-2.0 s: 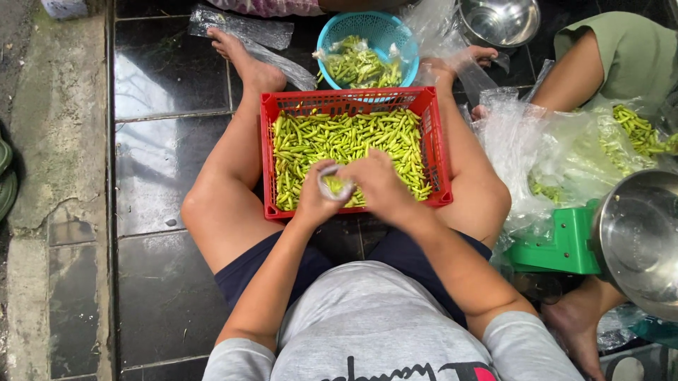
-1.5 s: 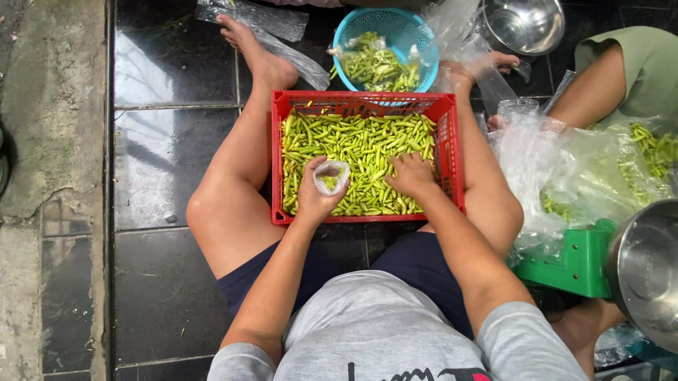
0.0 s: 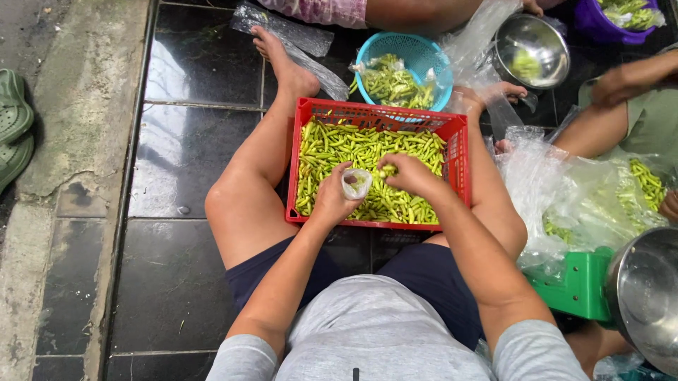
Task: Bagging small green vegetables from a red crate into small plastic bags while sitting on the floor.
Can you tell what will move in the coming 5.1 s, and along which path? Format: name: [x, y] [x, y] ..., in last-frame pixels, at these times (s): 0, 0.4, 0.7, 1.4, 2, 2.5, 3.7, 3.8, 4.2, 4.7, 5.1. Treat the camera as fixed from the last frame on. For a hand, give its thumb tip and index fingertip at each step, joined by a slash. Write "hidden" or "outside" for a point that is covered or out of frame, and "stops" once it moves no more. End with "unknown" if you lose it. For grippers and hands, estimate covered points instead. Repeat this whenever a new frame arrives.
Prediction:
handful of green chilies: [388, 171] [369, 167] [358, 182] [353, 186] hidden hidden hidden hidden hidden hidden hidden
handful of green chilies: hidden hidden hidden hidden hidden [371, 197] [358, 186] [358, 184] [350, 184] [348, 182] hidden
left hand: [363, 199]/[350, 163] [360, 196]/[346, 164] [363, 198]/[348, 166] [364, 198]/[339, 158] [367, 201]/[352, 168] [369, 199]/[349, 166] [368, 201]/[352, 174] [369, 200]/[353, 173] [367, 198]/[350, 171] [365, 194]/[347, 168] [351, 182]/[343, 167]
right hand: [387, 184]/[378, 170] [377, 172]/[363, 162] [370, 186]/[353, 176] [358, 181]/[343, 181] [383, 186]/[380, 172] [366, 217]/[365, 186] [365, 196]/[349, 185] [366, 195]/[347, 185] [360, 186]/[347, 173] [359, 173]/[347, 167] [362, 179]/[363, 172]

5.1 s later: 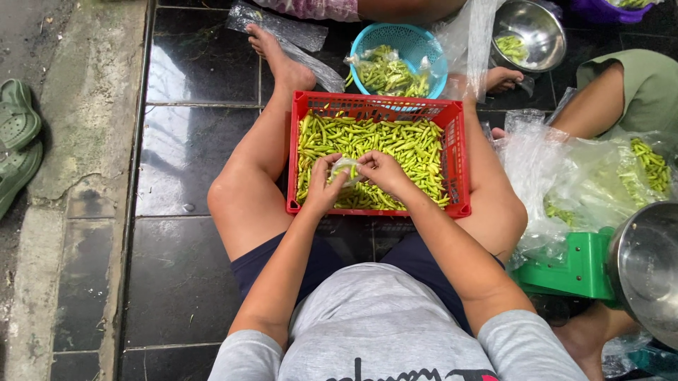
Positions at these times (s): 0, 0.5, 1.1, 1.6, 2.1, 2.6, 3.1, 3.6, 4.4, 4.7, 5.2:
small clear plastic bag of green chilies: [346, 173] [344, 175] [345, 181] [351, 184] [355, 187] [345, 180] [344, 180] [341, 181] [346, 169] [345, 157] [360, 197]
handful of green chilies: hidden hidden hidden hidden hidden hidden [375, 154] [342, 173] hidden hidden hidden
left hand: [347, 170]/[339, 156] [334, 164]/[331, 159] [339, 175]/[336, 170] [343, 180]/[337, 172] [347, 177]/[340, 178] [336, 170]/[330, 169] [335, 165]/[334, 168] [330, 164]/[332, 166] [331, 150]/[328, 138] [308, 165]/[315, 144] [358, 215]/[358, 207]
right hand: [358, 168]/[359, 160] [357, 167]/[355, 152] [356, 174]/[352, 172] [376, 162]/[370, 156] [354, 209]/[364, 181] [370, 196]/[367, 184] [367, 166]/[363, 154] [347, 171]/[336, 167] [360, 159]/[360, 155] [360, 141]/[366, 136] [382, 190]/[436, 103]

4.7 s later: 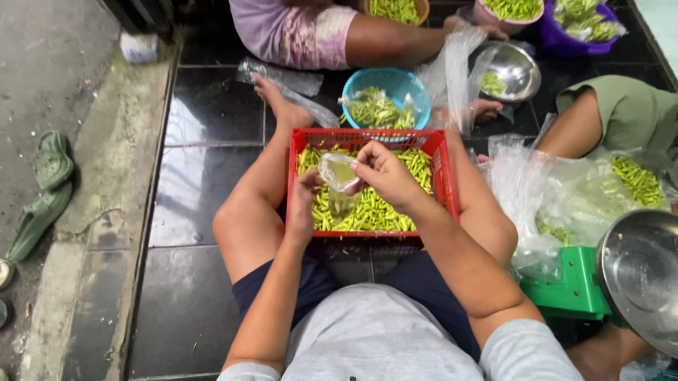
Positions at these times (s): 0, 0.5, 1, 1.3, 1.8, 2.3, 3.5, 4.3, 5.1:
small clear plastic bag of green chilies: [340, 182] [357, 219] [367, 229] [376, 216] [364, 216] [404, 245] [377, 239] [382, 251] [392, 231]
left hand: [308, 191]/[315, 173] [356, 236]/[357, 230] [371, 255]/[370, 237] [384, 246]/[368, 207] [355, 207]/[376, 219] [388, 268]/[400, 228] [369, 249]/[346, 193] [374, 245]/[371, 220] [430, 253]/[403, 148]
right hand: [352, 166]/[357, 161] [371, 206]/[411, 128] [465, 159]/[461, 146] [375, 197]/[370, 208] [365, 236]/[358, 241] [385, 235]/[378, 238] [381, 251]/[390, 225] [378, 242]/[384, 241] [400, 222]/[400, 195]

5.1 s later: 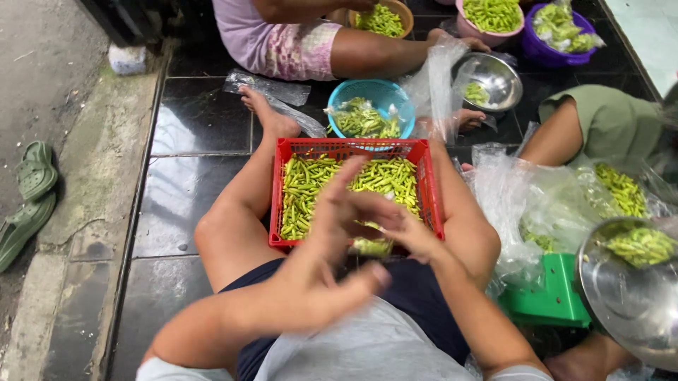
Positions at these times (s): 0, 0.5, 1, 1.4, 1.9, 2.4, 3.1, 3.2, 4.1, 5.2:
small clear plastic bag of green chilies: [373, 241] [362, 96] stops
small clear plastic bag: hidden hidden hidden [484, 190] [404, 218] [339, 194] [332, 202] [330, 206] [348, 238] [344, 232]
long empty clear plastic bag: hidden hidden hidden [487, 194] [411, 213] [465, 227] [483, 192] stops
left hand: [383, 268]/[360, 164] [402, 332]/[431, 294] [319, 257]/[316, 212] [325, 256]/[328, 234] [383, 261]/[384, 251] [343, 214]/[340, 214] [350, 233]/[353, 233] [349, 248]/[338, 225] [354, 265]/[349, 245] [339, 254]/[343, 245]
right hand: [381, 232]/[381, 206] [426, 141]/[445, 133] [484, 200]/[484, 203] [495, 194]/[499, 192] [427, 216]/[431, 211] [515, 194]/[518, 196] [371, 236]/[367, 227] [369, 231]/[364, 225] [369, 243]/[366, 236] [359, 244]/[356, 246]

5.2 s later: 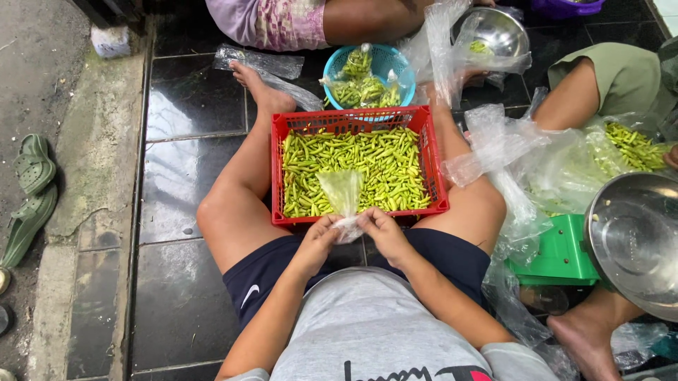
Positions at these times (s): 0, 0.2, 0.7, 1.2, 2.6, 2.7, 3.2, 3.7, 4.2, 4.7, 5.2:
small clear plastic bag: [344, 206] [349, 212] [353, 221] [352, 202] [320, 170] [322, 170] [326, 172] [324, 173] stops
handful of green chilies: hidden hidden hidden hidden hidden hidden [335, 155] [318, 165] stops
left hand: [340, 229]/[344, 220] [350, 238]/[351, 234] [334, 225]/[336, 218] [358, 210]/[352, 208] [335, 176]/[316, 156] [336, 177]/[317, 157] [338, 181]/[321, 158] [339, 182]/[320, 159] [339, 182]/[319, 157] stops
right hand: [360, 218]/[358, 220] [362, 217]/[358, 218] [365, 232]/[373, 226] [365, 217]/[361, 218] [326, 197]/[336, 182] [341, 196]/[343, 183] [340, 162]/[331, 150] [328, 173]/[312, 161] [331, 170]/[315, 161] [321, 158]/[308, 142] [320, 160]/[323, 148]

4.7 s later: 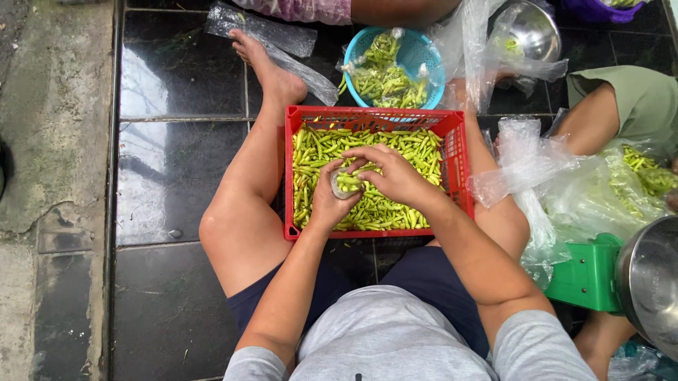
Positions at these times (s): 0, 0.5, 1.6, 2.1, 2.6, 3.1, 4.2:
handful of green chilies: hidden hidden hidden [368, 204] [380, 176] [351, 183] [339, 178]
left hand: [365, 193]/[341, 160] [364, 193]/[342, 160] [361, 185]/[337, 157] [368, 193]/[346, 158] [368, 193]/[351, 165] [365, 194]/[347, 168] [351, 181]/[339, 164]
right hand: [357, 175]/[343, 154] [352, 174]/[358, 161] [352, 227]/[356, 196] [368, 218]/[363, 200] [379, 184]/[373, 173] [363, 183]/[345, 168] [354, 226]/[355, 202]

